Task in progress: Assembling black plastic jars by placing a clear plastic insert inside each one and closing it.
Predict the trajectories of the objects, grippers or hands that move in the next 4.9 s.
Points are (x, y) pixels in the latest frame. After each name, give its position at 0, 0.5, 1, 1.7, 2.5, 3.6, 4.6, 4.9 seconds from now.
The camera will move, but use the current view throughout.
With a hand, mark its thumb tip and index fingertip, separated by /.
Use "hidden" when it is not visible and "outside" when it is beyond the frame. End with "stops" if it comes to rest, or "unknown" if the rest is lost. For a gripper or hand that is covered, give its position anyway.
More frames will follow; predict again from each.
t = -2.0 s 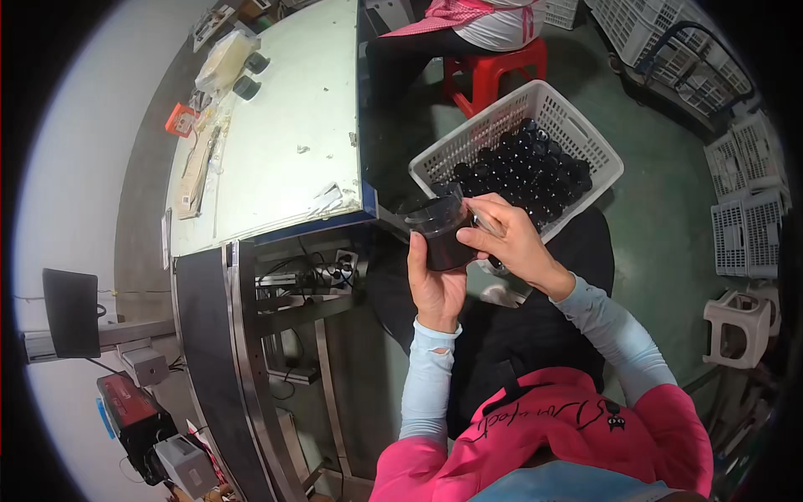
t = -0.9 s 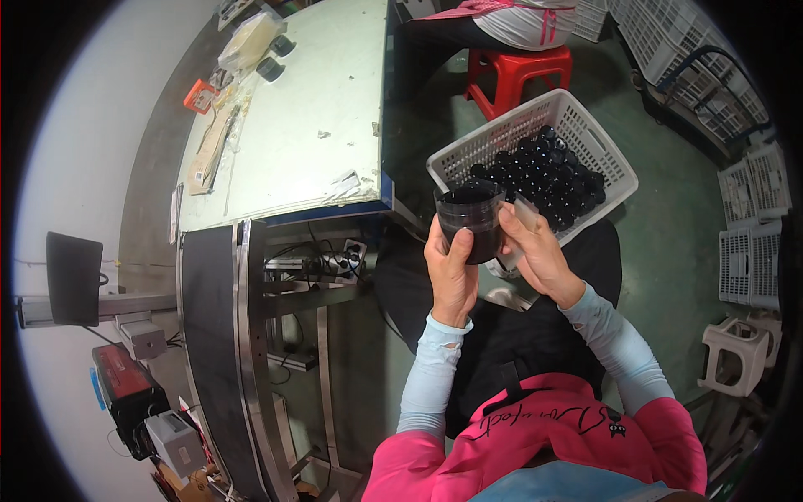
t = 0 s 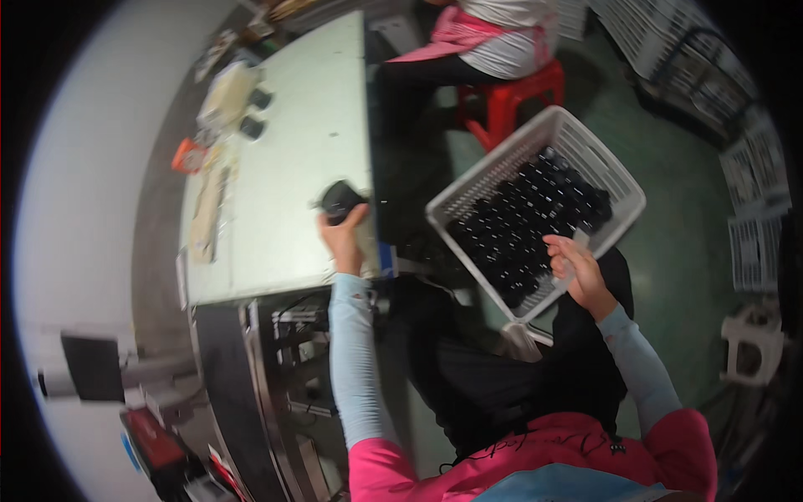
black plastic jar: (341, 202) (293, 161) (281, 162) (306, 144) (306, 144) hidden hidden hidden
black plastic jar: hidden hidden hidden (517, 252) (514, 371) (509, 358) (514, 357) (510, 334)
stack of clear plastic sleeves: (575, 251) (570, 224) (561, 217) (536, 254) (561, 303) (554, 294) (590, 270) (575, 287)
clear plastic sleeve: hidden hidden hidden hidden hidden (526, 301) (549, 309) (544, 312)
left hand: (364, 204)/(340, 200) (308, 157)/(294, 155) (281, 175)/(279, 177) (493, 237)/(501, 232) (490, 337)/(530, 319) (473, 326)/(515, 311) (485, 323)/(528, 318) (468, 314)/(508, 304)
right hand: (562, 241)/(547, 238) (558, 226)/(562, 223) (564, 223)/(569, 204) (526, 274)/(526, 227) (535, 317)/(538, 317) (531, 304)/(535, 301) (563, 282)/(559, 275) (548, 320)/(547, 286)

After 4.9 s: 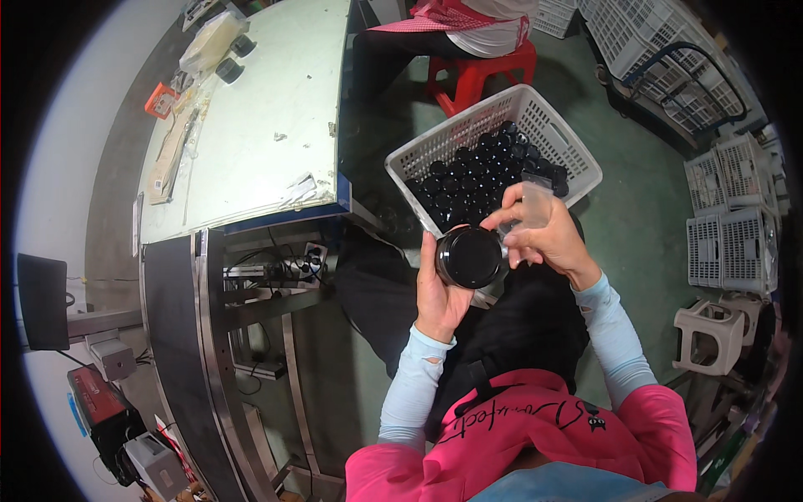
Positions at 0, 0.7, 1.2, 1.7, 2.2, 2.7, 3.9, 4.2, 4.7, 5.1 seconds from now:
black plastic jar: (469, 257) (464, 258) (461, 262) (456, 258) (451, 248) (442, 235) (423, 198) (417, 194) (420, 166) (407, 133)
stack of clear plastic sleeves: (536, 206) (519, 206) (516, 191) (522, 223) (510, 229) (505, 210) (487, 152) (482, 140) (472, 179) (469, 150)
clear plastic sleeve: (504, 230) (490, 223) (487, 232) (483, 234) (466, 226) (451, 210) (417, 173) (412, 171) (425, 146) (408, 132)
left hand: (426, 235)/(468, 227) (454, 273)/(459, 229) (461, 275)/(457, 232) (462, 271)/(450, 224) (461, 261)/(448, 211) (441, 239)/(435, 198) (373, 202)/(413, 166) (370, 200)/(409, 163) (446, 178)/(396, 144) (432, 165)/(402, 134)
right hand: (509, 237)/(507, 206) (498, 247)/(488, 196) (493, 242)/(489, 205) (499, 233)/(497, 234) (489, 237)/(486, 231) (478, 220)/(477, 216) (453, 173)/(451, 164) (457, 169)/(450, 145) (451, 195)/(437, 171) (443, 164)/(435, 130)

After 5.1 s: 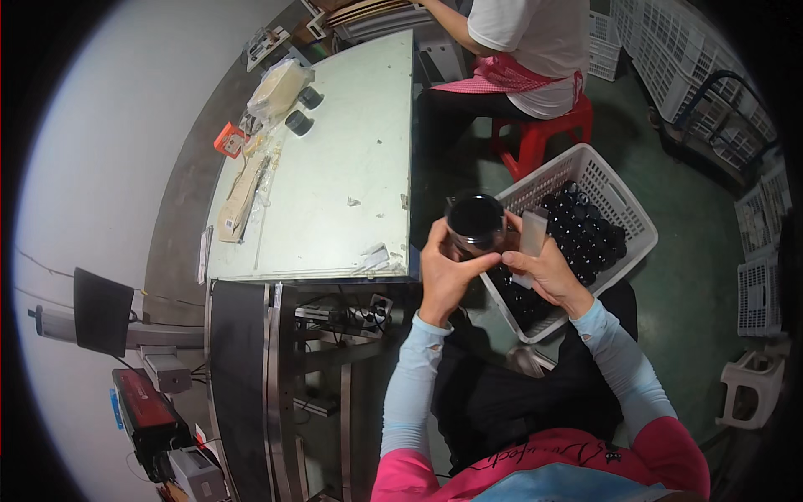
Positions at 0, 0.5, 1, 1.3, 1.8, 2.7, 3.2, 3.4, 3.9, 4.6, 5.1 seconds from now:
black plastic jar: (477, 226) (368, 169) (359, 148) stops
black plastic jar: hidden hidden hidden hidden (532, 266) (517, 339) (529, 352) (531, 356) (520, 358) (541, 389) (530, 346)
stack of clear plastic sleeves: (532, 237) (614, 259) (567, 253) (511, 285) (537, 262) (574, 286) (581, 303) (574, 306) (578, 294) (592, 276) (587, 297)
clear plastic sleeve: hidden hidden hidden hidden hidden hidden (539, 299) (541, 303) (535, 302) (566, 307) (548, 319)
left hand: (498, 251)/(471, 218) (373, 173)/(357, 174) (358, 193)/(342, 192) (352, 192)/(346, 188) (367, 188)/(357, 187) (485, 306)/(524, 297) (501, 322)/(535, 311) (500, 324)/(536, 314) (489, 326)/(528, 313) (519, 361)/(560, 339) (481, 325)/(520, 311)
right hand: (508, 253)/(502, 213) (597, 256)/(595, 252) (558, 263)/(566, 260) (514, 299)/(518, 273) (531, 274)/(546, 262) (560, 289)/(545, 290) (560, 309)/(552, 316) (559, 315)/(549, 319) (552, 317)/(552, 312) (563, 285)/(562, 283) (551, 328)/(554, 326)

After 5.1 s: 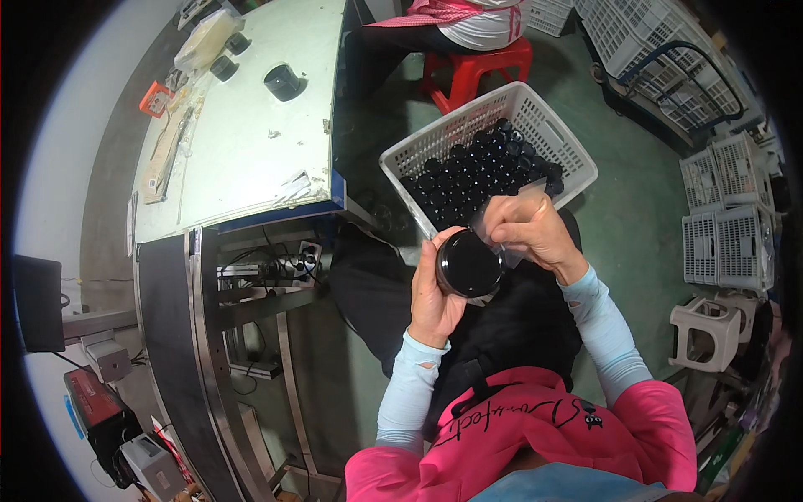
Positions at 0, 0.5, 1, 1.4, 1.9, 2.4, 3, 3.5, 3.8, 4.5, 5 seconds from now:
black plastic jar: (470, 264) (468, 260) (469, 258) (464, 256) (457, 249) (449, 246) (444, 239) (438, 242) (429, 234) (425, 212) (426, 189)
stack of clear plastic sleeves: (529, 201) (528, 195) (517, 209) (490, 222) (465, 229) (504, 196) (526, 211) (501, 210) (511, 225) (514, 179) (485, 148)
clear plastic sleeve: (488, 226) (480, 202) (486, 220) (476, 240) (448, 235) (453, 226) (447, 220) (439, 224) (431, 213) (428, 185) (423, 163)
left hand: (413, 243)/(455, 227) (419, 259)/(458, 224) (419, 253)/(453, 218) (432, 247)/(452, 217) (440, 239)/(446, 208) (404, 232)/(431, 195) (387, 215)/(433, 184) (380, 221)/(424, 184) (369, 214)/(416, 177) (362, 191)/(417, 162) (358, 177)/(418, 146)
right hand: (492, 235)/(495, 234) (490, 220)/(487, 215) (497, 253)/(483, 220) (491, 283)/(467, 213) (476, 269)/(451, 211) (490, 229)/(469, 213) (504, 224)/(498, 217) (497, 213)/(478, 193) (505, 217)/(480, 196) (485, 195)/(463, 148) (455, 185)/(443, 154)

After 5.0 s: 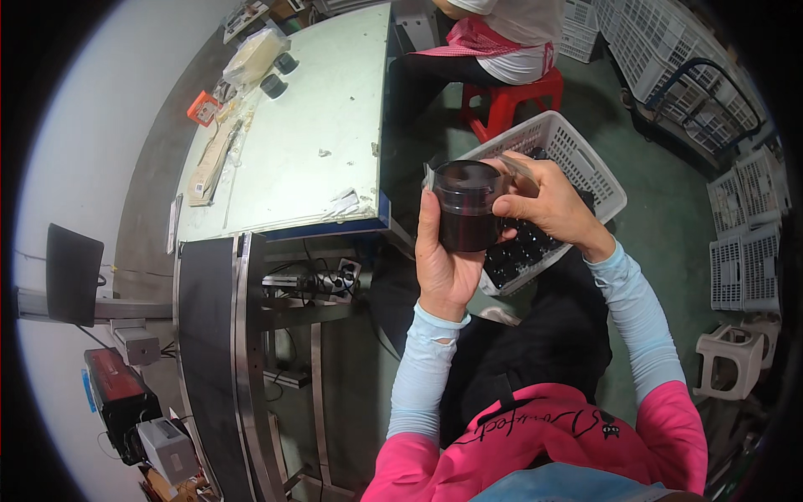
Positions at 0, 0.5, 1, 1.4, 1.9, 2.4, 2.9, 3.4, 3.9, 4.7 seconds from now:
black plastic jar: (468, 207) (457, 203) (442, 183) (422, 170) (416, 151) (405, 147) (328, 116) (330, 103) (345, 94) (345, 94)
black plastic jar: hidden hidden hidden hidden hidden hidden hidden hidden (583, 214) (507, 206)
stack of clear plastic sleeves: (519, 173) (511, 165) (531, 181) (522, 176) (480, 149) (481, 149) (585, 193) (586, 215) (570, 210) (516, 198)
clear plastic sleeve: (465, 186) (453, 182) (435, 161) (421, 146) (415, 133) (405, 132) hidden hidden hidden hidden
left hand: (408, 195)/(461, 170) (395, 195)/(458, 167) (446, 212)/(435, 157) (457, 185)/(388, 150) (449, 166)/(380, 135) (426, 157)/(389, 136) (332, 125)/(319, 121) (326, 111)/(315, 112) (340, 120)/(318, 125) (494, 188)/(493, 185)
right hand: (493, 205)/(483, 179) (496, 189)/(475, 160) (512, 176)/(482, 159) (505, 166)/(478, 151) (459, 139)/(444, 136) (467, 133)/(446, 138) (573, 188)/(568, 196) (577, 218)/(587, 220) (579, 207)/(590, 224) (511, 218)/(512, 187)

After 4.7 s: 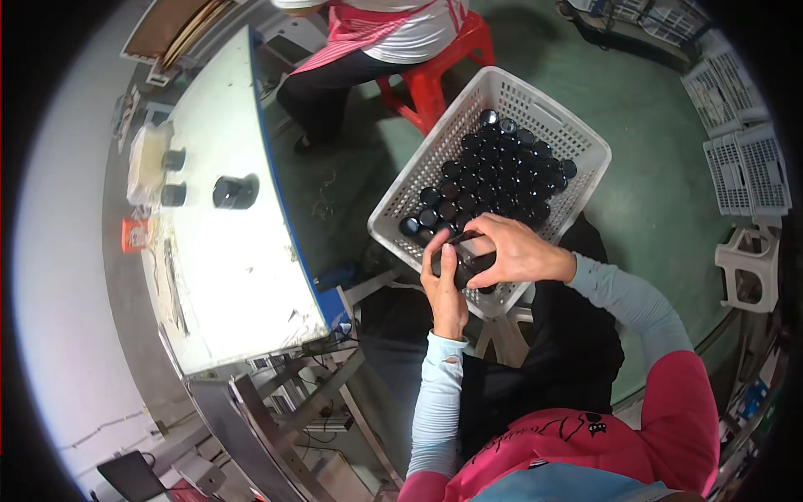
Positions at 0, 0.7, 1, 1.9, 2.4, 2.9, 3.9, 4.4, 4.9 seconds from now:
black plastic jar: (469, 260) (487, 381) (482, 394) (478, 434) (488, 412) (492, 410) (501, 403) (480, 388) (476, 385)
stack of clear plastic sleeves: (477, 246) (514, 304) (528, 328) (539, 325) (537, 315) (537, 327) (521, 367) (536, 358) (531, 373)
clear plastic sleeve: hidden (480, 313) (478, 337) (499, 344) (518, 340) (473, 349) (486, 345) (496, 355) (488, 372)
left hand: (445, 246)/(445, 230) (447, 364)/(483, 333) (441, 380)/(478, 347) (427, 426)/(488, 384) (437, 390)/(492, 360) (440, 390)/(479, 364) (458, 391)/(469, 339) (430, 374)/(464, 335) (457, 405)/(465, 345)
right hand: (477, 277)/(469, 228) (491, 319)/(489, 319) (507, 336)/(498, 335) (510, 325)/(509, 326) (508, 333)/(500, 329) (501, 348)/(507, 335) (503, 377)/(489, 366) (517, 359)/(513, 363) (511, 391)/(518, 386)

